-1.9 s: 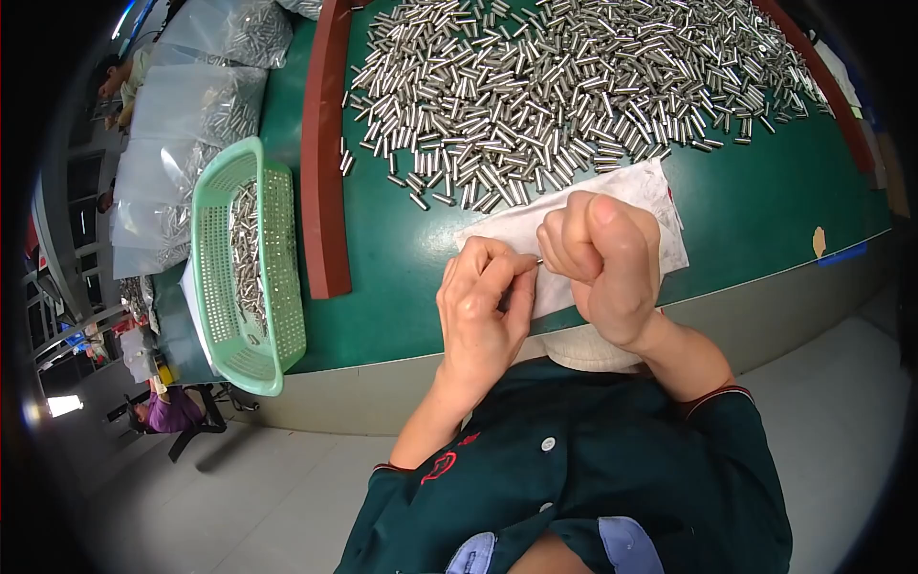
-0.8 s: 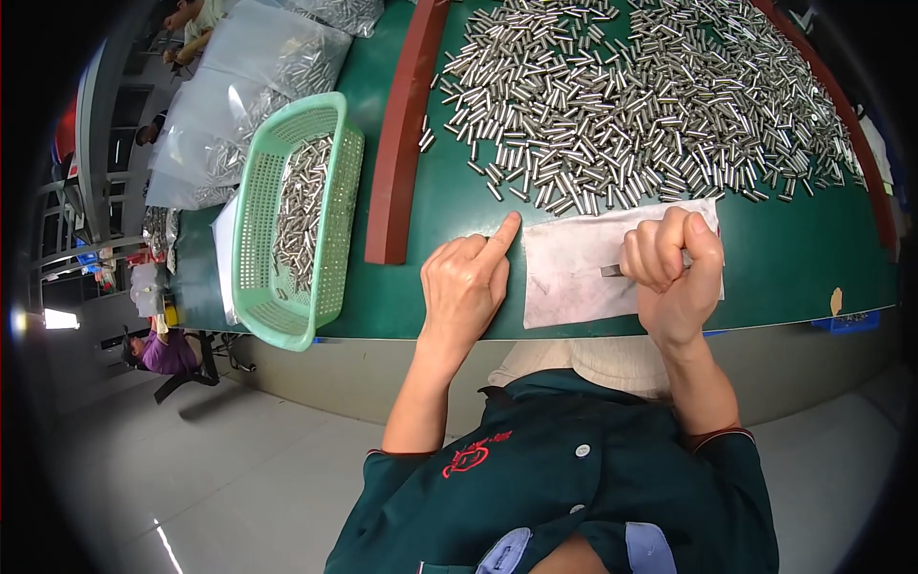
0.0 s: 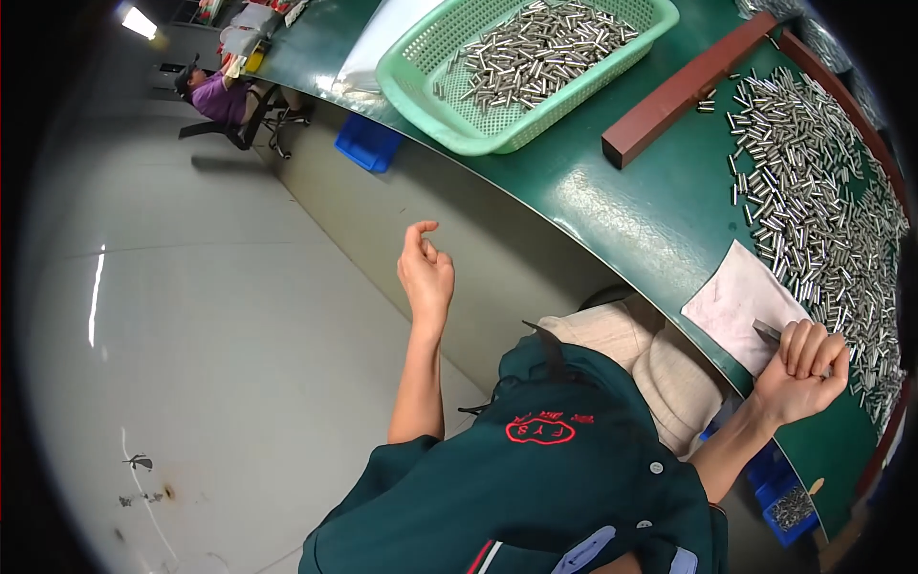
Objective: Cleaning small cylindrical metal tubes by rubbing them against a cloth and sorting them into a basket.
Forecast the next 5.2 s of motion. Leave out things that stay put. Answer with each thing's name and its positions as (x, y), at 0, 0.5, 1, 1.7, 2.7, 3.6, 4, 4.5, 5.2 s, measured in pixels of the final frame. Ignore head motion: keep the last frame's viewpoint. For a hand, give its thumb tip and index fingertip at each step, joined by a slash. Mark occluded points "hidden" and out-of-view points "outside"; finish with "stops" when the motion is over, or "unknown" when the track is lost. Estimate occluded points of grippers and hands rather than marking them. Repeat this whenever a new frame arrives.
small metal tube: (733, 194) (733, 194) (727, 201) (737, 222) (744, 314) (745, 316) (745, 317) (749, 259) hidden
left hand: (446, 243)/(441, 237) (647, 234)/(632, 234) (714, 197)/(713, 193) (732, 219)/(738, 218) (734, 316)/(744, 305) (732, 310)/(733, 306) (731, 311)/(726, 308) (739, 250)/(744, 253) (724, 214)/(722, 207)

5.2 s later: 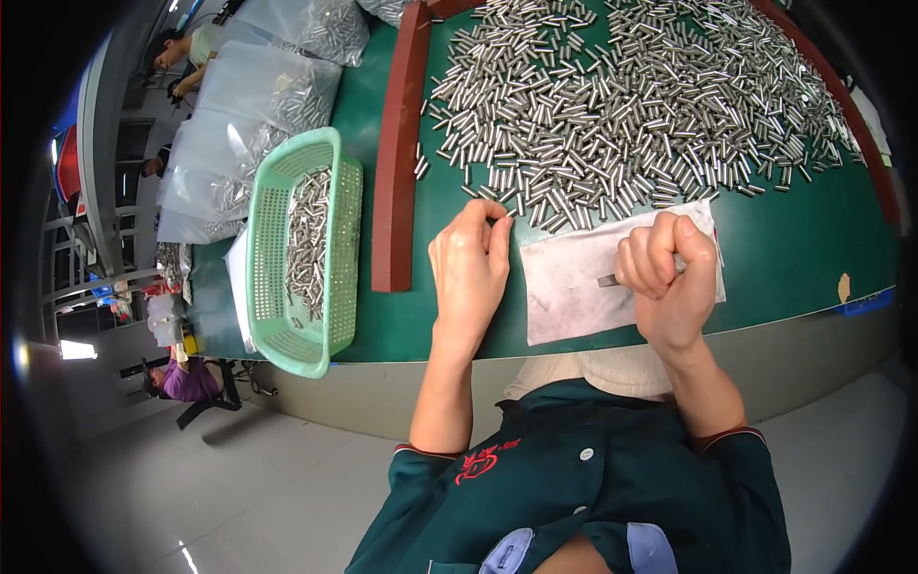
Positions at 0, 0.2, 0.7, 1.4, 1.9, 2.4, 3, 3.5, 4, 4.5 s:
small metal tube: (509, 214) (503, 227) (495, 230) hidden hidden hidden hidden hidden hidden hidden
small metal tube: (469, 191) (469, 191) (469, 191) (474, 210) (478, 225) (482, 232) (592, 279) stops
left hand: (502, 226)/(494, 224) (501, 230)/(500, 229) (483, 228)/(503, 223) (468, 201)/(453, 212) (472, 229)/(476, 225) (470, 227)/(481, 222) (579, 288)/(569, 287) stops

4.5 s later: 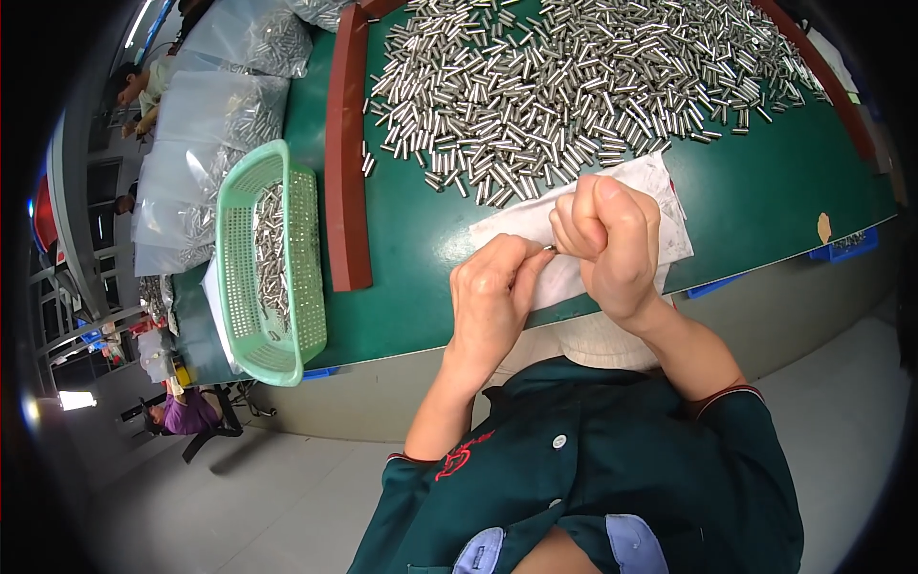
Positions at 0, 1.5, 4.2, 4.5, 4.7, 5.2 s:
small metal tube: hidden hidden (439, 206) (440, 209) (446, 210) (545, 257)
left hand: (539, 258)/(528, 259) (426, 202)/(427, 206) (427, 212)/(434, 204) (429, 210)/(440, 200) (435, 211)/(447, 203) (537, 265)/(527, 263)

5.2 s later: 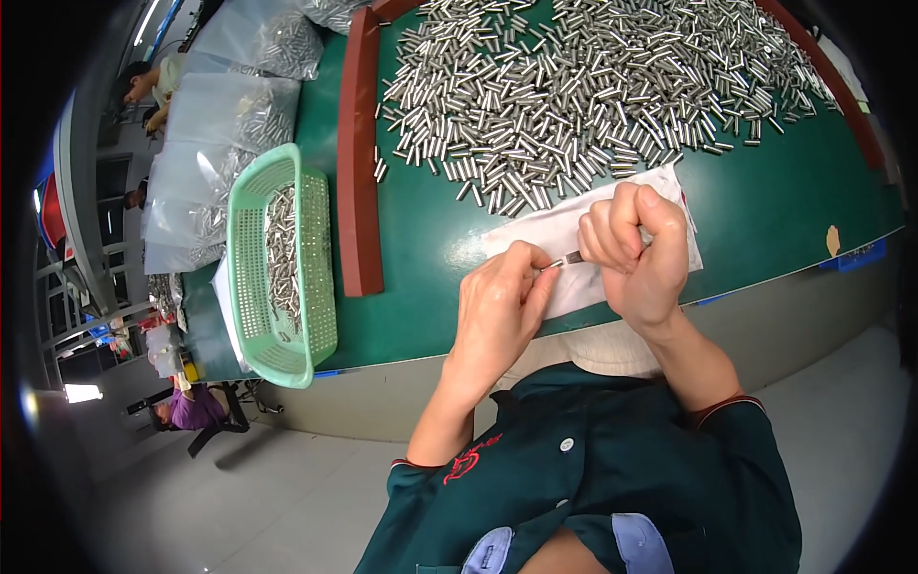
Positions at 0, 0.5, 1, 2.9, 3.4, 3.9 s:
small metal tube: hidden hidden hidden (479, 197) (480, 213) (480, 232)

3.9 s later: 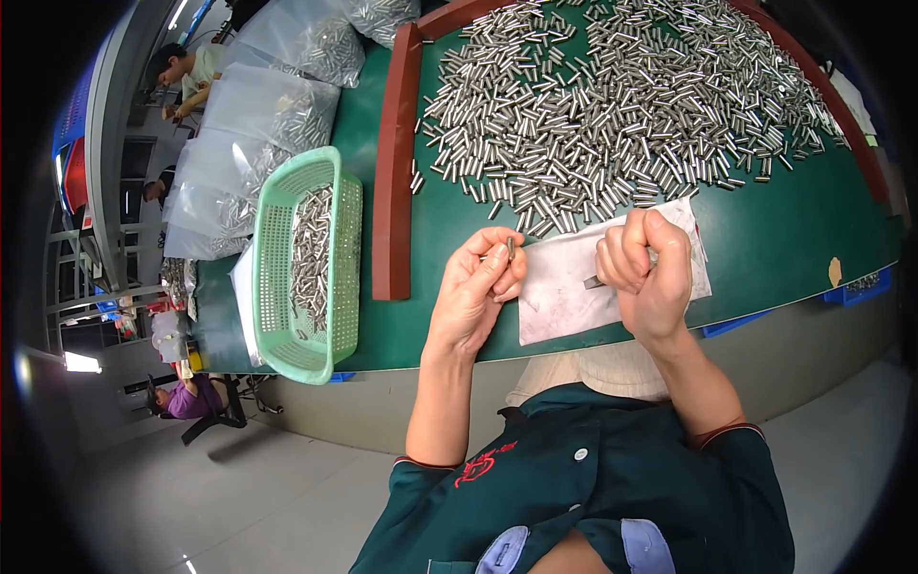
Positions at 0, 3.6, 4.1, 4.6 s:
small metal tube: hidden (467, 195) (503, 240) (505, 244)
left hand: (501, 245)/(517, 240) (465, 200)/(454, 206) (493, 242)/(503, 236) (503, 246)/(517, 248)

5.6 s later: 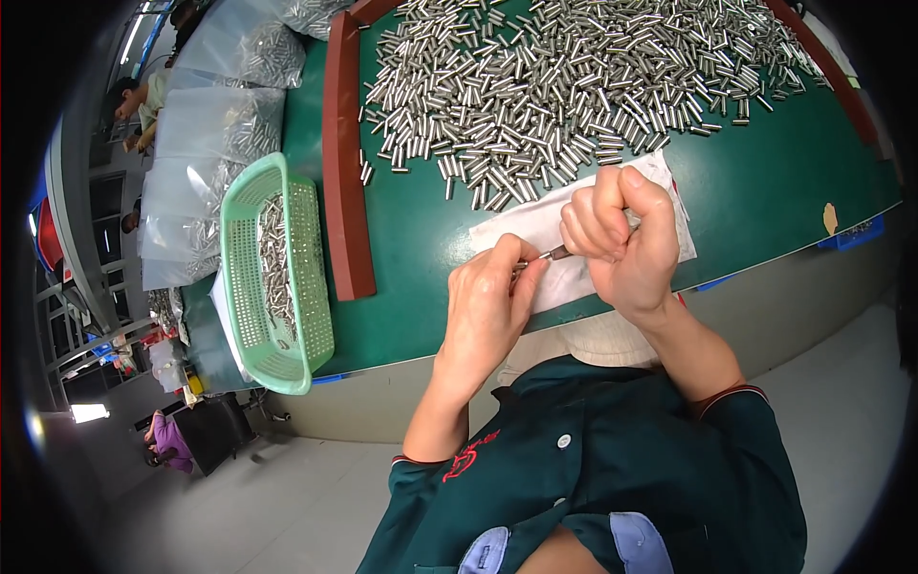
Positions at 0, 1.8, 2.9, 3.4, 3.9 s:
small metal tube: hidden (401, 170) (500, 242) (484, 233) hidden
left hand: (534, 265)/(521, 264) (396, 176)/(392, 179) (483, 236)/(496, 236) (464, 226)/(491, 216) (229, 278)/(229, 269)

